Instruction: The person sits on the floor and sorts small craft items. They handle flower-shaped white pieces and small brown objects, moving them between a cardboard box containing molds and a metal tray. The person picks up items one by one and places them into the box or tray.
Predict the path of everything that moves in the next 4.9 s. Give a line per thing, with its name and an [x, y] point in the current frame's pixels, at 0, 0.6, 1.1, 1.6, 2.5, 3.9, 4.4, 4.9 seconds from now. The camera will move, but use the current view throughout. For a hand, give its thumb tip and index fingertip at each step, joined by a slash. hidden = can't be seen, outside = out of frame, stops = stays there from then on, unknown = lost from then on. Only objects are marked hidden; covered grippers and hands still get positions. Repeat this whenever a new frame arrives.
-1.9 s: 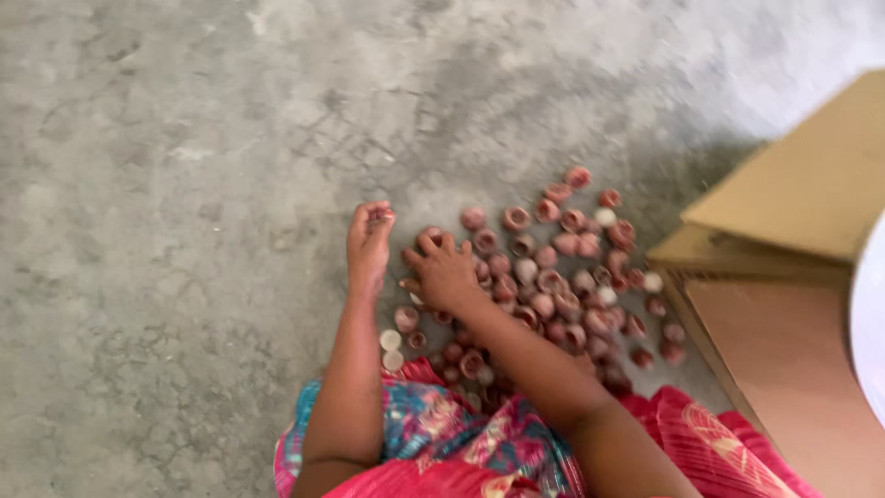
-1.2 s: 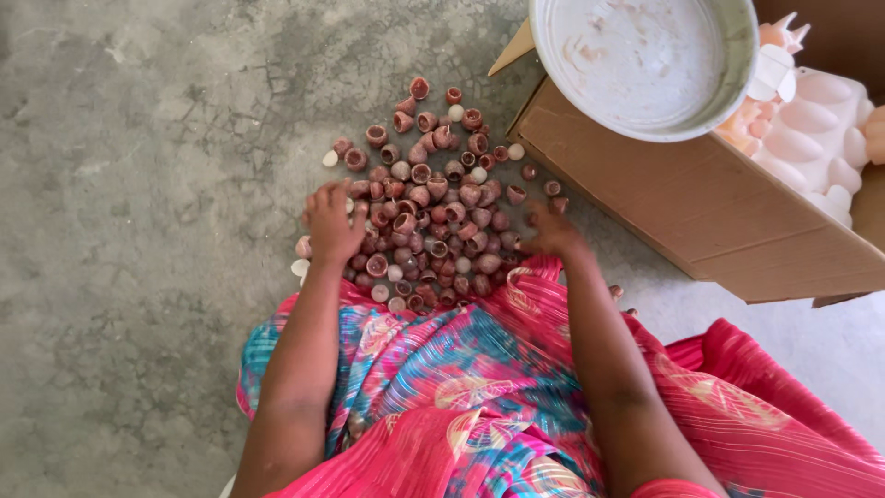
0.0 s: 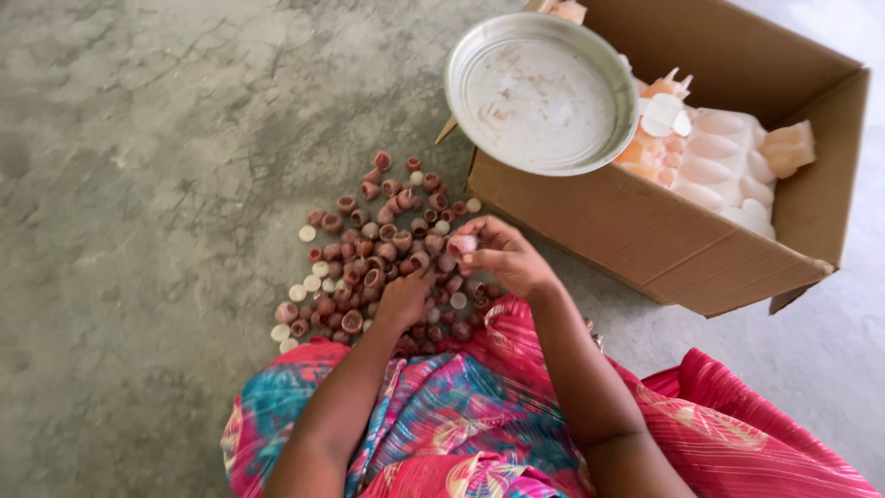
small brown cone-shaped cup: [462, 245] [529, 89] stops
small brown cone-shaped cup: hidden hidden hidden [545, 143] [536, 118] stops
left hand: [434, 301]/[432, 279] [416, 265]/[429, 258] [421, 258]/[432, 245] [431, 256]/[446, 245] [423, 255]/[436, 245] [357, 247]/[365, 211] [373, 242]/[362, 219] [370, 234]/[352, 219]
right hand: [471, 252]/[467, 231] [535, 103]/[526, 82] [417, 274]/[410, 253] [519, 140]/[531, 123] [542, 117]/[536, 90] [384, 240]/[389, 217] [387, 223]/[389, 216] [377, 217]/[365, 185]

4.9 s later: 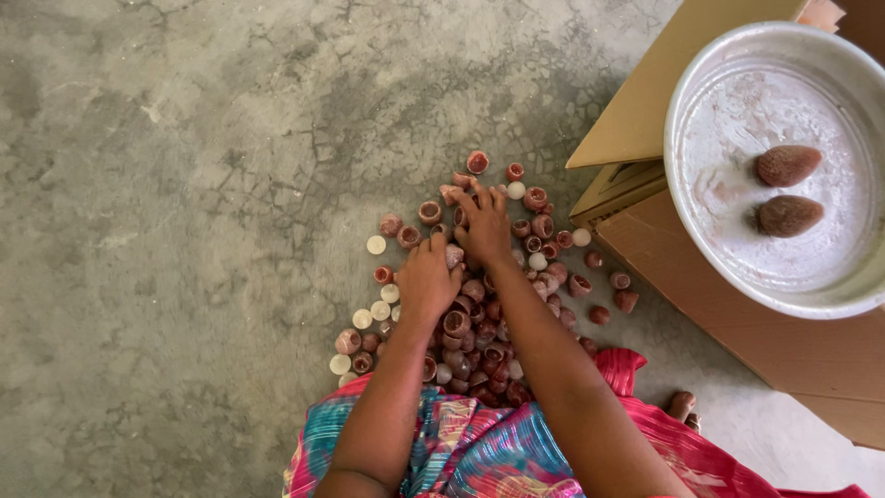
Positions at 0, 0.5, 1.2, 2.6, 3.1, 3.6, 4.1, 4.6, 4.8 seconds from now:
small brown cone-shaped cup: hidden hidden hidden [774, 178] [775, 175] [757, 168] [750, 164] [770, 179] [770, 179]
left hand: [460, 267]/[441, 246] [446, 257]/[441, 234] [515, 317]/[522, 277] [723, 179]/[753, 128] [713, 177]/[761, 104] [697, 178]/[751, 114] [695, 172]/[753, 89] [746, 95]/[734, 72] [763, 91]/[749, 59]
right hand: [461, 231]/[453, 191] [467, 233]/[471, 206] [514, 279]/[505, 277] [822, 202]/[839, 173] [808, 197]/[828, 162] [827, 193]/[831, 156] [833, 200]/[853, 153] [825, 206]/[838, 165] [826, 209]/[836, 168]

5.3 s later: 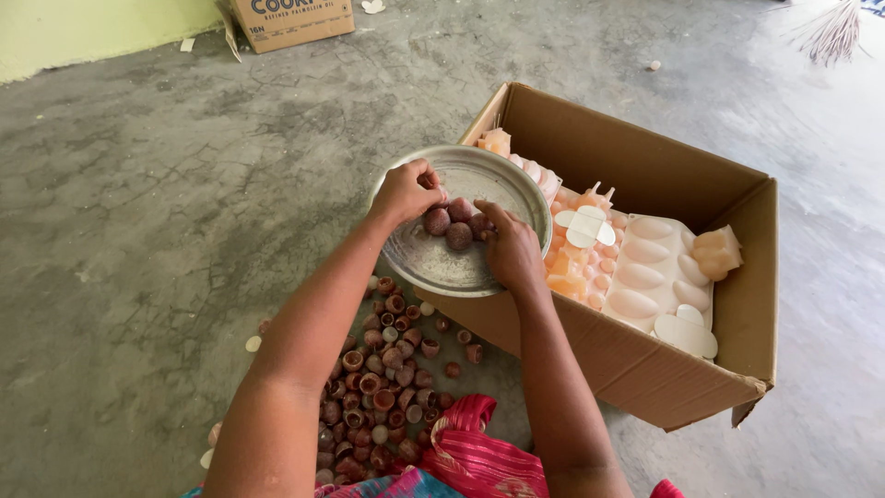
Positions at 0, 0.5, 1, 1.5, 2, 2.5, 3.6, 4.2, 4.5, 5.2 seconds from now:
small brown cone-shaped cup: hidden hidden hidden hidden [381, 237] [512, 186] [495, 205] stops
small brown cone-shaped cup: hidden hidden hidden hidden [357, 243] [454, 204] [473, 189] [464, 192] stops
left hand: [441, 197]/[432, 190] [322, 178]/[314, 167] [339, 299]/[343, 271] [343, 287]/[352, 284] [357, 230]/[373, 228] [459, 183]/[461, 182] [481, 191]/[471, 182] [370, 262]/[365, 257] [409, 369]/[412, 352] [419, 303]/[415, 289]
right hand: [491, 237]/[478, 203] [485, 235]/[479, 204] [486, 238]/[486, 184] [487, 238]/[483, 182] [488, 223]/[471, 178] [512, 194]/[514, 175] [498, 208]/[492, 193] [433, 306]/[406, 299] [426, 344]/[410, 335] [432, 323]/[429, 292]

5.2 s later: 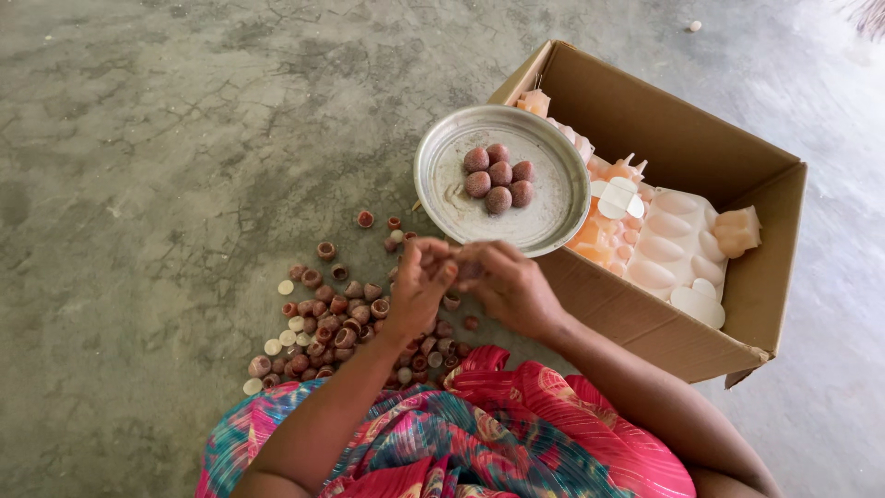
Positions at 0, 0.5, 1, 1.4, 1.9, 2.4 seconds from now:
small brown cone-shaped cup: [467, 270] [519, 207] stops
small brown cone-shaped cup: hidden hidden hidden hidden [406, 261] [483, 205]
left hand: [452, 266]/[447, 250] [404, 250]/[401, 242] [441, 320]/[433, 288] [428, 318]/[426, 287] [426, 264]/[415, 251] [491, 212]/[483, 190]
right hand: [466, 286]/[466, 256] [513, 223]/[524, 190] [524, 223]/[535, 182] [544, 216]/[554, 182] [537, 219]/[542, 190] [531, 225]/[532, 201]

